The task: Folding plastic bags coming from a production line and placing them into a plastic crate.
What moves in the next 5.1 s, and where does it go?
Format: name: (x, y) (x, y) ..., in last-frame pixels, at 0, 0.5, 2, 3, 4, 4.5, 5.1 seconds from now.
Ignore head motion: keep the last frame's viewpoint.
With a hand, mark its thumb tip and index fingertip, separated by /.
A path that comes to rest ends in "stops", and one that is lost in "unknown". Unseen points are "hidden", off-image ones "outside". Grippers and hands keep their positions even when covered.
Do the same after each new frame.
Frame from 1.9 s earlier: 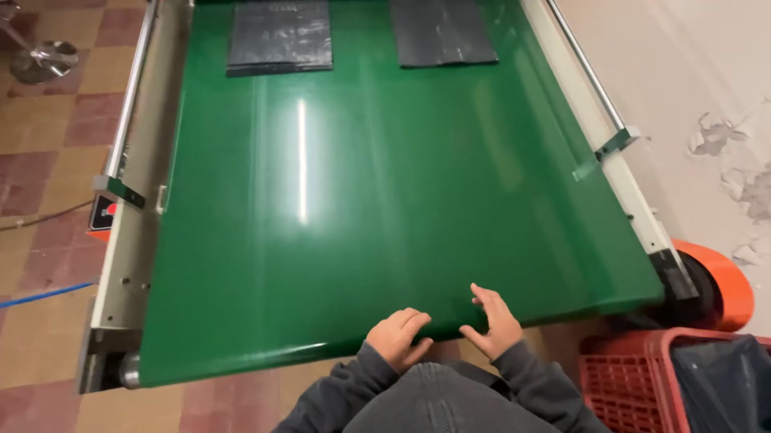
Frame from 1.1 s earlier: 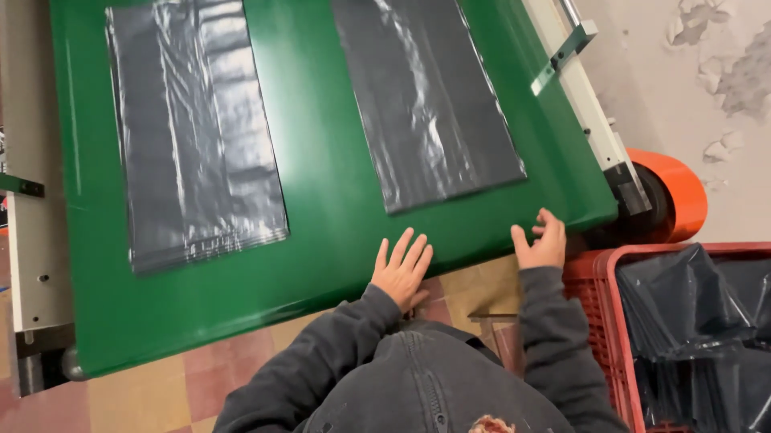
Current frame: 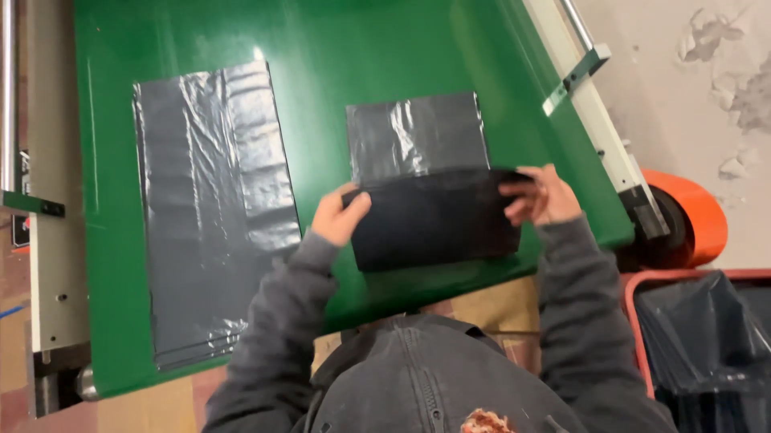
dark gray plastic bag: (430, 204) (413, 169) (418, 200) (444, 189) (429, 193) stops
dark gray plastic bag: (217, 210) (217, 210) (217, 210) (217, 210) (232, 217) (253, 177) (230, 204)
left hand: (366, 197)/(368, 198) (350, 133)/(342, 131) (394, 255)/(367, 207) (373, 229)/(350, 198) (150, 293)/(154, 281) (179, 131)/(153, 104) (118, 194)/(168, 188)
right hand: (553, 166)/(519, 169) (445, 110)/(460, 83) (452, 175)/(474, 138) (436, 235)/(443, 218) (306, 233)/(302, 229) (262, 123)/(268, 101) (275, 206)/(262, 198)

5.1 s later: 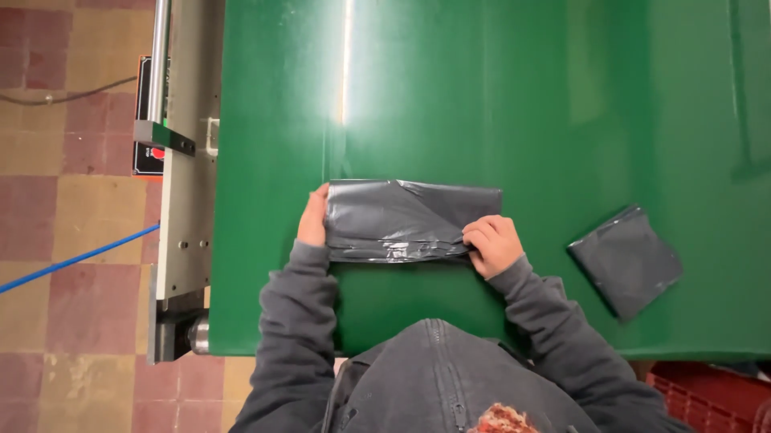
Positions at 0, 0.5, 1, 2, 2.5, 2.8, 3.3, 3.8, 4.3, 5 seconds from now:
dark gray plastic bag: (626, 261) (626, 261) (626, 261) (628, 295) (767, 422) outside outside hidden hidden hidden
dark gray plastic bag: (410, 221) (451, 258) (484, 268) (644, 290) outside outside outside hidden hidden hidden
dark gray plastic bag: hidden hidden hidden hidden hidden hidden hidden hidden outside (700, 270)
left hand: (307, 193)/(346, 187) (403, 309)/(403, 299) (454, 245)/(437, 230) (627, 256)/(614, 235) (764, 418)/outside outside outside outside/(738, 424) (634, 426)/(640, 405) (610, 415)/(647, 387)
right hand: (474, 248)/(467, 241) (414, 312)/(401, 292) (486, 285)/(483, 265) (655, 289)/(674, 281) (761, 430)/outside outside outside outside outside (729, 339)/outside

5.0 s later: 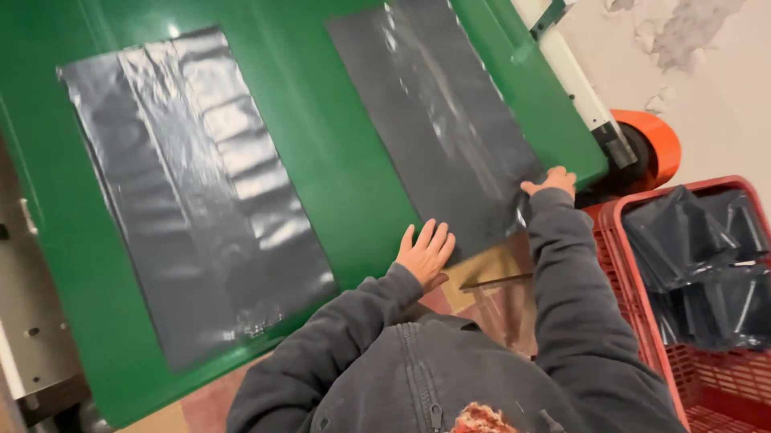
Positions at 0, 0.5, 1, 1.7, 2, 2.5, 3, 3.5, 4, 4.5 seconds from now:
dark gray plastic bag: (440, 126) (450, 144) (458, 156) (402, 99) (404, 97) (426, 131) (425, 130) (453, 159) (444, 158) (431, 159)
left hand: (443, 276)/(450, 236) (446, 275)/(462, 241) (437, 233)/(444, 216) (359, 83)/(331, 70) (351, 91)/(379, 101) (353, 143)/(339, 137) (419, 172)/(388, 127) (437, 176)/(432, 192) (413, 146)/(399, 149) (266, 325)/(261, 332)
right hand: (526, 181)/(554, 167) (538, 199)/(555, 197) (566, 163)/(555, 157) (423, 54)/(423, 22) (429, 52)/(430, 39) (485, 145)/(480, 128) (435, 123)/(444, 86) (439, 216)/(432, 200) (478, 161)/(461, 166) (362, 294)/(359, 295)

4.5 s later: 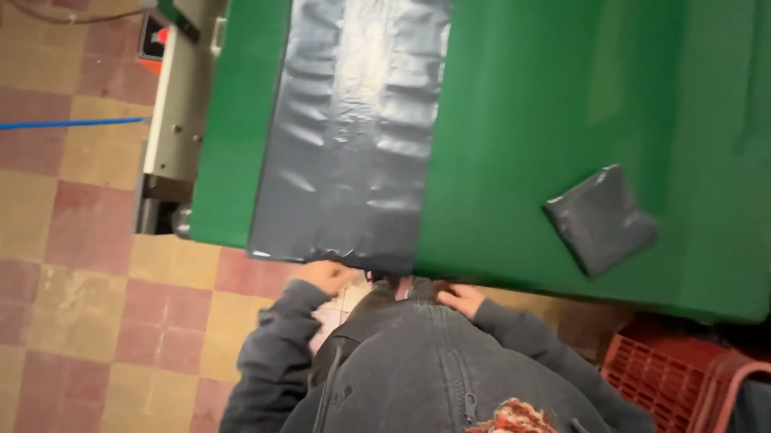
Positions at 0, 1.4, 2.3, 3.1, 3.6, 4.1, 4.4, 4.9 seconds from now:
dark gray plastic bag: (600, 220) (600, 220) (600, 220) (600, 220) (600, 220) (641, 257) (633, 247) outside
dark gray plastic bag: (355, 120) (379, 85) (371, 116) (400, 149) (463, 172) (636, 243) (624, 234) (735, 370)
left hand: (351, 270)/(342, 272) outside (271, 66)/(291, 67) (355, 110)/(350, 135) (438, 154)/(439, 139) (642, 223)/(623, 210) (647, 226)/(630, 195) outside
right hand: (439, 296)/(433, 294) (434, 3)/outside (417, 120)/(405, 106) (408, 177)/(403, 165) (475, 193)/(484, 186) (697, 254)/(729, 255) (672, 252)/(714, 247) outside

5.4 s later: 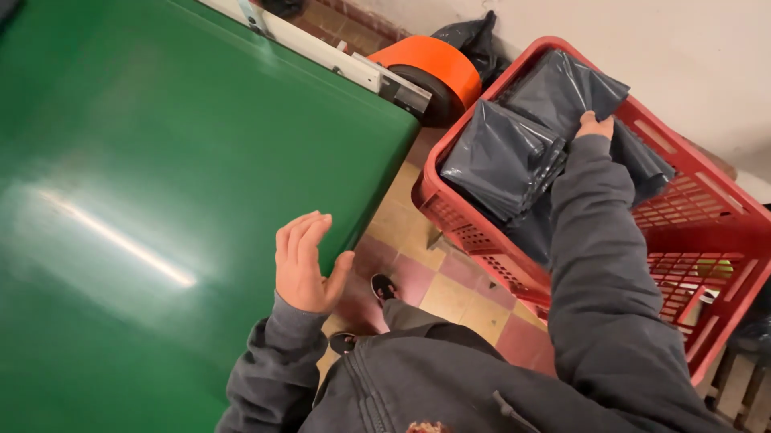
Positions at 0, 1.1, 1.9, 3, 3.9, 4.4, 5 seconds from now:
dark gray plastic bag: hidden (187, 152) (173, 239) (186, 210) (214, 223) (232, 199) (250, 175)
left hand: (344, 252)/(325, 219) (312, 305)/(270, 273) (158, 349)/(157, 335) (110, 264)/(162, 227) (232, 283)/(214, 276) (251, 246)/(253, 244) (205, 182)/(198, 196)
right hand: (591, 105)/(598, 99) (345, 151)/(364, 114) (314, 161)/(302, 167) (208, 158)/(190, 157) (229, 232)/(195, 195) (267, 254)/(252, 245) (293, 171)/(293, 167)

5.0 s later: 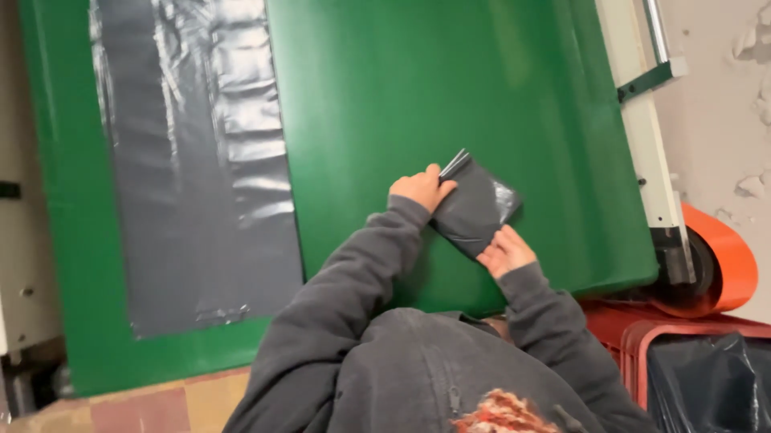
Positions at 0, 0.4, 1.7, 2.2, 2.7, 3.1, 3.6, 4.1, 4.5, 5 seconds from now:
dark gray plastic bag: (473, 204) (438, 213) stops
dark gray plastic bag: (199, 156) (138, 158) (242, 170) (211, 162) (220, 164) (223, 168) (210, 208) (258, 244) (291, 225) (440, 212)
left hand: (456, 185)/(434, 181) (241, 295)/(202, 257) (124, 109)/(110, 99) (130, 153)/(187, 149) (64, 200)/(122, 184) (78, 176)/(145, 173) (68, 206)/(93, 187) (220, 296)/(226, 289) (254, 220)/(230, 213) (409, 197)/(393, 184)
right hand: (499, 234)/(501, 230) (278, 294)/(268, 258) (244, 83)/(245, 76) (237, 135)/(227, 123) (252, 141)/(249, 129) (243, 110)/(242, 85) (264, 223)/(245, 210) (245, 313)/(216, 306) (306, 241)/(302, 228) (448, 221)/(480, 200)

